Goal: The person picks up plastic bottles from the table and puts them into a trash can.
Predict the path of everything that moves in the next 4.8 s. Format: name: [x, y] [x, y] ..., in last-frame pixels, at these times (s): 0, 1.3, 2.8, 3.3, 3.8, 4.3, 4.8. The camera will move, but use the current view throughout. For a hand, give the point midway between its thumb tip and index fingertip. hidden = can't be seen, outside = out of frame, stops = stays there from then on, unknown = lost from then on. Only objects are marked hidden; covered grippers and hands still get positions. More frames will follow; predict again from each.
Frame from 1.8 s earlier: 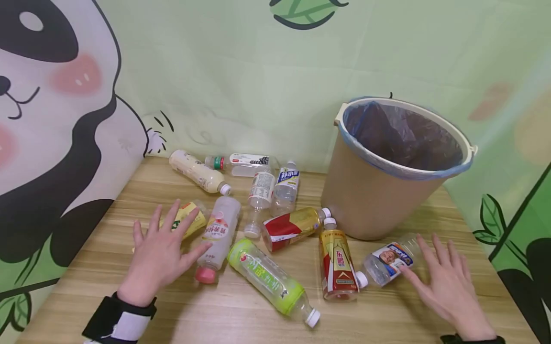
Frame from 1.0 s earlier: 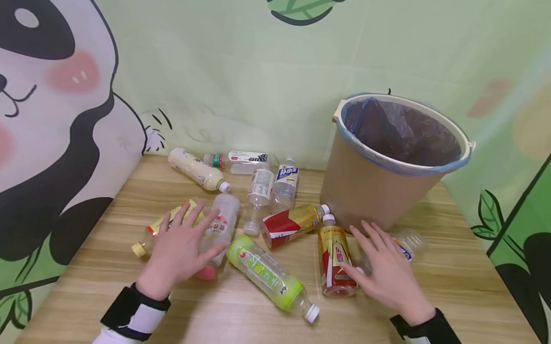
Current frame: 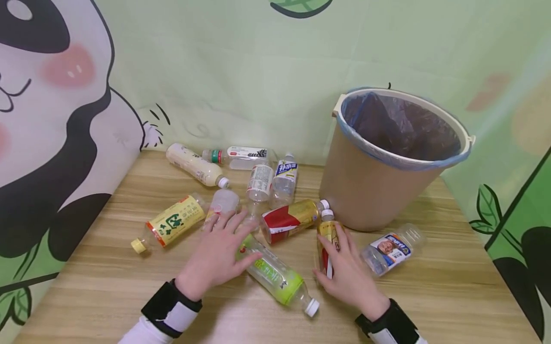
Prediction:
red and gold label bottle: [328, 248] [336, 233] [339, 177] [362, 132] [390, 104] [390, 110] [383, 114]
left hand: [259, 232] [288, 228] [294, 207] [292, 205] stops
right hand: [310, 246] [328, 229] [331, 179] [352, 136] [383, 101] [379, 106] [370, 114]

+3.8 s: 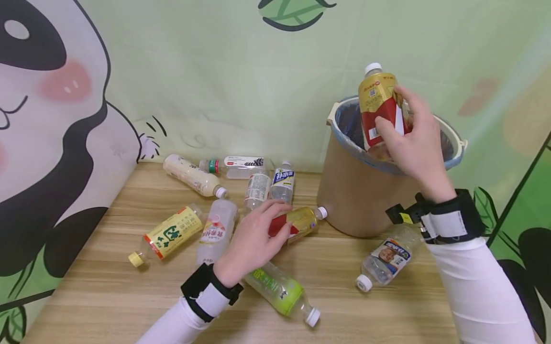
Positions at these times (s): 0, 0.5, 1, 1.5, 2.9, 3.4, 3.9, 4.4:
yellow label bottle with yellow cap: [170, 234] [170, 234] [170, 234] [170, 234] [170, 234] [170, 234] [170, 234] [190, 225]
left hand: [287, 213] [286, 214] [286, 215] [285, 214] [251, 217] [221, 214] [194, 212] [194, 218]
right hand: [375, 109] [372, 113] [363, 121] [364, 123] [306, 196] [268, 205] [236, 207] [237, 210]

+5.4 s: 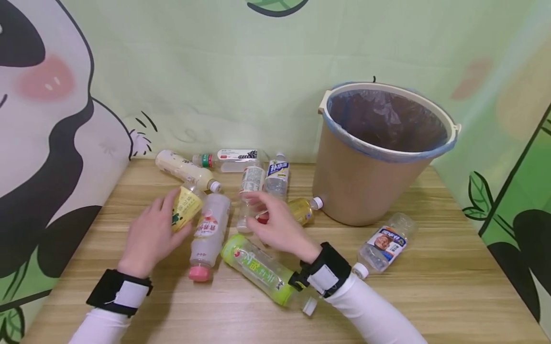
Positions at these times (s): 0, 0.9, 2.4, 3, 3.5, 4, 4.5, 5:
yellow label bottle with yellow cap: [184, 210] [247, 201] [284, 203] [291, 187] [301, 151] [322, 103] [371, 80] [388, 95]
translucent bottle with pink cap: [209, 235] [199, 225] [171, 232] stops
left hand: [189, 204] [243, 186] [260, 192] [256, 188] [259, 188] [258, 189] [260, 192] [261, 194]
right hand: [245, 205] [270, 196] [283, 186] [290, 173] [296, 147] [317, 104] [364, 81] [379, 93]

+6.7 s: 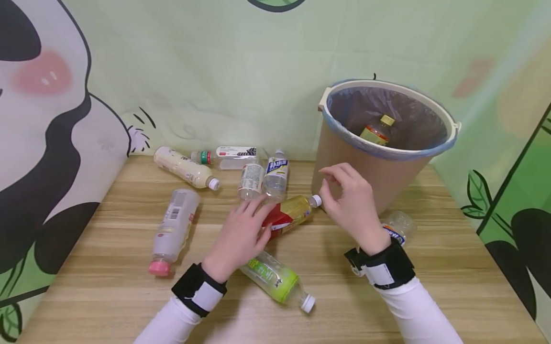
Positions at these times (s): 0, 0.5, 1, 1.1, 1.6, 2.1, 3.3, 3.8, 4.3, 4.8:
red and gold label bottle: [289, 214] [289, 214] [291, 214] [291, 213] [293, 213] [289, 211] [285, 196] [287, 198] [294, 209] [296, 211]
left hand: [271, 211] [274, 213] [282, 213] [283, 213] [285, 216] [282, 213] [271, 199] [278, 203] [278, 205] [273, 207]
right hand: [317, 177] [314, 197] [315, 199] [317, 199] [318, 200] [319, 202] [302, 188] [303, 185] [298, 188] [295, 193]

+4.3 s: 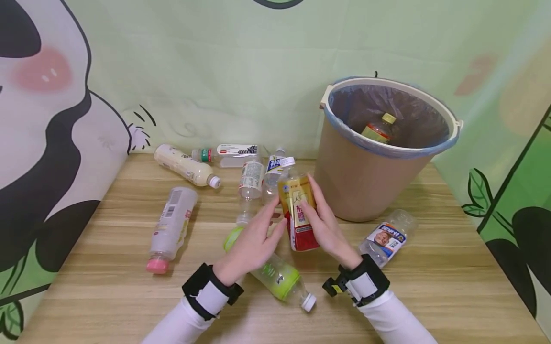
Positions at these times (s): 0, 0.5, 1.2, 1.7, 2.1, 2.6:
red and gold label bottle: [298, 207] [300, 210] [308, 197] [313, 179] [327, 135] [387, 68]
left hand: [280, 203] [274, 206] [266, 198] stops
right hand: [300, 186] [296, 191] [302, 181] [306, 164] [321, 123] [386, 64]

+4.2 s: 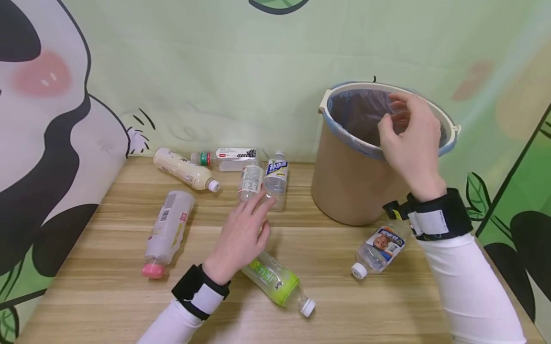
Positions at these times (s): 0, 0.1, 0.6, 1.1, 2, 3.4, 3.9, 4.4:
green label bottle: [272, 278] [272, 278] [272, 278] [272, 278] [272, 279] [270, 277] [272, 264] [271, 240]
left hand: [269, 208] [269, 208] [266, 217] [262, 228] [272, 268] [268, 268] [268, 259] [269, 237]
right hand: [376, 111] [370, 118] [326, 175] [308, 207] [324, 231] [319, 231] [325, 223] [329, 218]

